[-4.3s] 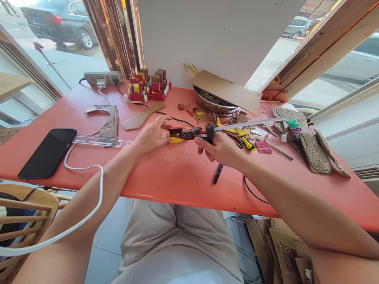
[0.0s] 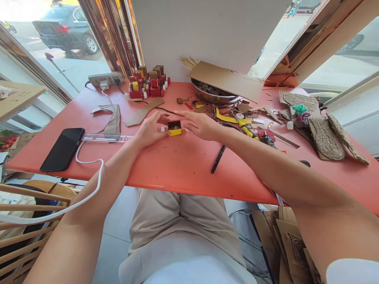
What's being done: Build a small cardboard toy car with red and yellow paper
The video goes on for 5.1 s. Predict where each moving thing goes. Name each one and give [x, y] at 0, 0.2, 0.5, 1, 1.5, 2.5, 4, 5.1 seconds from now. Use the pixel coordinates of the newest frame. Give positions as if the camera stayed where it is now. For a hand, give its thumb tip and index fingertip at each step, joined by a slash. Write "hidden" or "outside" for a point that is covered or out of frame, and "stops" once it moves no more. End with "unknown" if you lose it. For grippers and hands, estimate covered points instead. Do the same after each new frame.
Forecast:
left hand: [168, 133]/[168, 116] [168, 133]/[168, 116] [168, 132]/[168, 120] [170, 131]/[169, 126] [167, 133]/[169, 125] [169, 130]/[165, 133] [165, 135]/[173, 134] [162, 141]/[172, 123]
right hand: [181, 123]/[168, 113] [180, 125]/[164, 120] [178, 126]/[163, 124] [177, 129]/[162, 128] [179, 133]/[162, 125] [181, 137]/[165, 124] [184, 138]/[173, 125] [175, 150]/[172, 131]

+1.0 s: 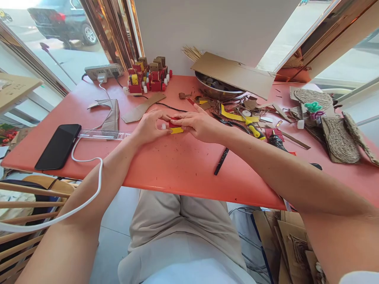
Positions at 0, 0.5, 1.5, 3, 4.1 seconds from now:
left hand: [171, 129]/[170, 123] [168, 130]/[170, 122] [170, 128]/[166, 131] [166, 133]/[175, 131] [162, 140]/[173, 120]
right hand: [178, 127]/[163, 125] [181, 131]/[163, 122] [183, 135]/[166, 121] [186, 136]/[174, 122] [176, 148]/[174, 128]

